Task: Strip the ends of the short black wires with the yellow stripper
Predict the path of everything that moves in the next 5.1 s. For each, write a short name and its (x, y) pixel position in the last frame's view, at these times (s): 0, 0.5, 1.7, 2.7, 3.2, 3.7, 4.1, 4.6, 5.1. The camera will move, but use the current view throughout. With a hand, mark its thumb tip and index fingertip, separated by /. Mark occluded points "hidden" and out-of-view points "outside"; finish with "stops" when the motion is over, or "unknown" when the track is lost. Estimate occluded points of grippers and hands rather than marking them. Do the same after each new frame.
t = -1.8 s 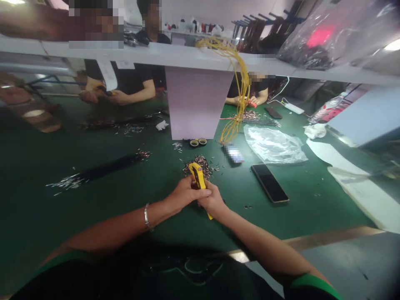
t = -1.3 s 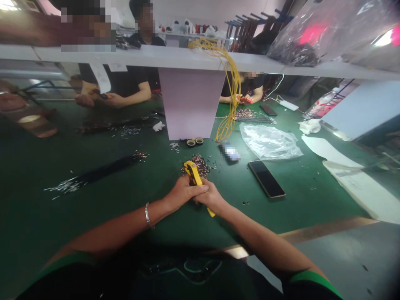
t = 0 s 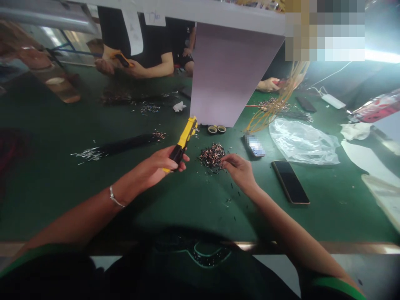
yellow and black wire stripper: (182, 144) (184, 154) (188, 160) (187, 172) (188, 175) (188, 175) stops
left hand: (176, 166)/(187, 153) (177, 172)/(186, 164) (168, 186)/(193, 172) (171, 205)/(192, 189) (173, 208)/(192, 193) (177, 209)/(190, 195) (190, 201)/(191, 195) (189, 195)/(187, 190) (180, 203)/(192, 191)
right hand: (222, 162)/(221, 161) (208, 164)/(207, 165) (216, 161)/(217, 162) (219, 168)/(217, 167) (218, 169)/(218, 169) (217, 169)/(219, 169) (218, 167)/(219, 167) stops

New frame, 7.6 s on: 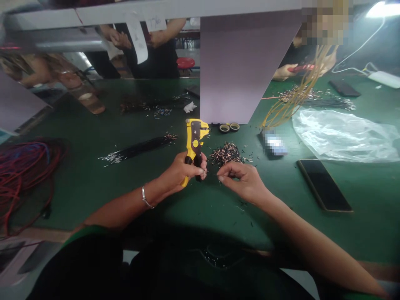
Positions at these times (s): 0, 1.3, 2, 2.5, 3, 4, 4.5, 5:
yellow and black wire stripper: (194, 145) (205, 154) (208, 161) (207, 162) (209, 165) (210, 168) (208, 169) (206, 165)
short black wire piece: (216, 175) (229, 160) (226, 165) (225, 167) (223, 168) (222, 171) stops
left hand: (205, 173)/(203, 161) (201, 188)/(214, 170) (202, 196)/(220, 178) (200, 197)/(218, 177) (208, 198)/(217, 179) (210, 197)/(215, 185) (212, 194)/(210, 186) (214, 187)/(206, 183)
right hand: (221, 176)/(220, 179) (232, 161)/(233, 164) (230, 167)/(227, 172) (226, 169)/(227, 173) (226, 170)/(227, 173) (223, 173)/(226, 176) stops

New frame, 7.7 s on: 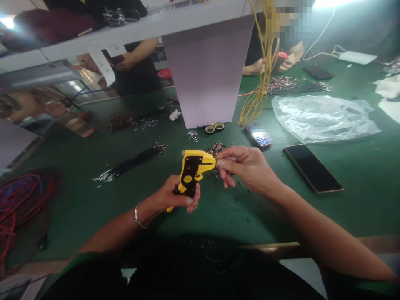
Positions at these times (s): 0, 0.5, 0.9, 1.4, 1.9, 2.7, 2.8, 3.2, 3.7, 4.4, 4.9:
yellow and black wire stripper: (188, 178) (187, 171) (183, 170) (183, 167) (189, 173) (192, 176) (192, 176) (191, 176) (192, 176) (192, 175) (188, 168)
short black wire piece: (216, 162) (216, 161) (215, 158) (211, 165) (205, 171) (202, 174) (203, 174) (203, 173) (201, 176) (202, 178) (208, 167)
left hand: (194, 204)/(199, 195) (194, 196)/(193, 192) (187, 201)/(197, 186) (185, 198)/(197, 181) (192, 205)/(202, 187) (199, 200)/(199, 194) (199, 200)/(200, 194) (199, 199)/(200, 192) (199, 199)/(198, 195) (200, 195)/(194, 193) (199, 194)/(200, 179)
right hand: (215, 163)/(218, 162) (214, 161)/(217, 161) (215, 159)/(221, 160) (211, 166)/(217, 169) (206, 172)/(210, 178) (204, 177)/(208, 184) (204, 177)/(208, 183) (205, 175)/(208, 182) (203, 177)/(206, 184) (204, 180)/(204, 184) (210, 170)/(211, 172)

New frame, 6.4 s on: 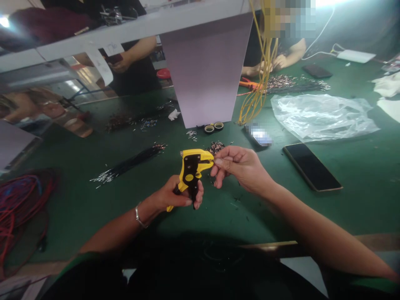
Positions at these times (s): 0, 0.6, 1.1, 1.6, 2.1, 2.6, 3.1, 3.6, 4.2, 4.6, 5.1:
yellow and black wire stripper: (189, 176) (189, 176) (190, 176) (188, 176) (187, 175) (181, 166) (186, 168) (187, 170) (185, 170) (186, 173) (190, 173)
short black wire piece: (213, 161) (214, 161) (215, 161) (214, 161) (215, 160) (215, 158) (212, 162) (206, 168) (206, 169) (204, 170) (201, 172)
left hand: (193, 205)/(201, 191) (197, 203)/(199, 195) (197, 201)/(198, 195) (196, 200)/(197, 194) (194, 202)/(195, 196) (185, 197)/(197, 179) (188, 199)/(200, 180) (190, 202)/(201, 182) (186, 204)/(201, 183) (192, 205)/(200, 184) (197, 205)/(202, 190)
right hand: (213, 160)/(216, 162) (213, 160)/(216, 162) (212, 162)/(216, 163) (212, 161)/(217, 164) (212, 159)/(216, 161) (214, 158)/(217, 160) (211, 163)/(215, 163) (210, 171)/(210, 175) (209, 170)/(211, 176) (208, 171)/(211, 178) (204, 175)/(208, 182)

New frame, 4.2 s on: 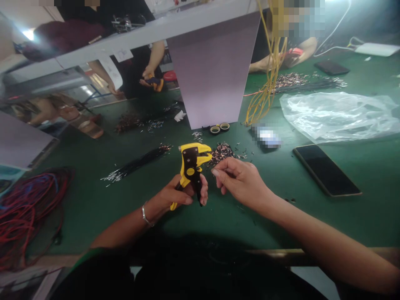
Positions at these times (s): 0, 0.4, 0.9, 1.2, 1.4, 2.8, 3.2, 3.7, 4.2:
yellow and black wire stripper: (190, 171) (192, 174) (196, 174) (197, 175) (196, 176) (199, 174) (197, 174) (197, 174) (191, 169)
left hand: (191, 204)/(206, 184) (197, 206)/(205, 185) (203, 206)/(208, 192) (203, 203)/(207, 193) (203, 201)/(204, 195) (206, 197)/(201, 192) (204, 196)/(199, 191) (204, 195)/(199, 191) (202, 191)/(201, 180)
right hand: (214, 171)/(217, 178) (214, 173)/(216, 180) (210, 176)/(213, 183) (209, 176)/(212, 183) (208, 177)/(212, 183) (206, 173)/(210, 184) (205, 174)/(209, 184) (204, 174)/(209, 182) (206, 172)/(210, 175)

